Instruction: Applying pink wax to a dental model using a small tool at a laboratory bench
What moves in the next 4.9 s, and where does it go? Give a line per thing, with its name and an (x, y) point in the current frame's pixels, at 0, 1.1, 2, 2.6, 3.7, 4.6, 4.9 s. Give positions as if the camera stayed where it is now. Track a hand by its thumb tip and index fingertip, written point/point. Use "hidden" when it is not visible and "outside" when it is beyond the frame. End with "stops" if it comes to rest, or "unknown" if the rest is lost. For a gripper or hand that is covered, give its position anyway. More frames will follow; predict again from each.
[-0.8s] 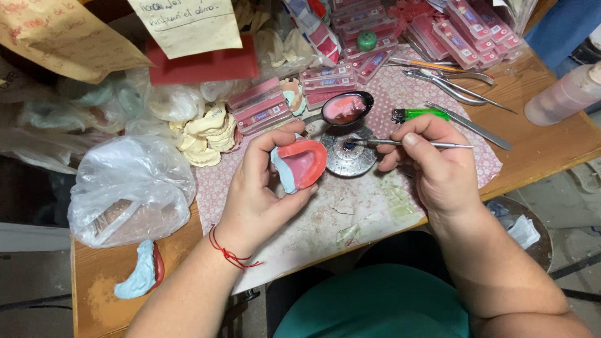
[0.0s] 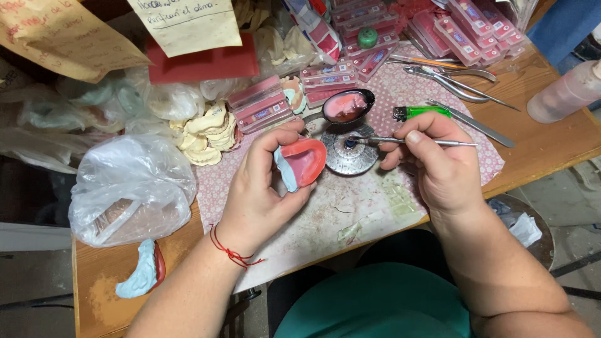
metal wax spatula: (413, 142) (417, 149) (383, 180) (382, 177) (414, 144) (374, 186) (373, 187)
left hand: (313, 184)/(295, 138) (312, 185)/(302, 145) stops
right hand: (408, 135)/(401, 134) (410, 145)/(402, 142) (385, 188)/(368, 178) (382, 187)/(366, 174) (407, 140)/(397, 133) (375, 193)/(362, 184) (374, 193)/(362, 185)

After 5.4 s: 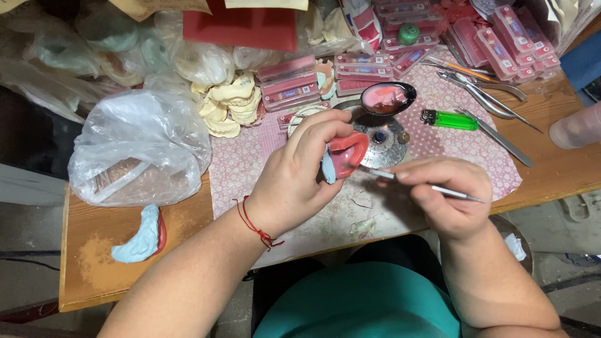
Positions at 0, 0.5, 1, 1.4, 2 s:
metal wax spatula: (416, 182) (416, 188) (414, 185) (420, 172) (470, 128)
right hand: (416, 190)/(402, 180) (419, 196)/(403, 184) (413, 195)/(397, 180) (418, 182)/(408, 167) (473, 124)/(458, 117)

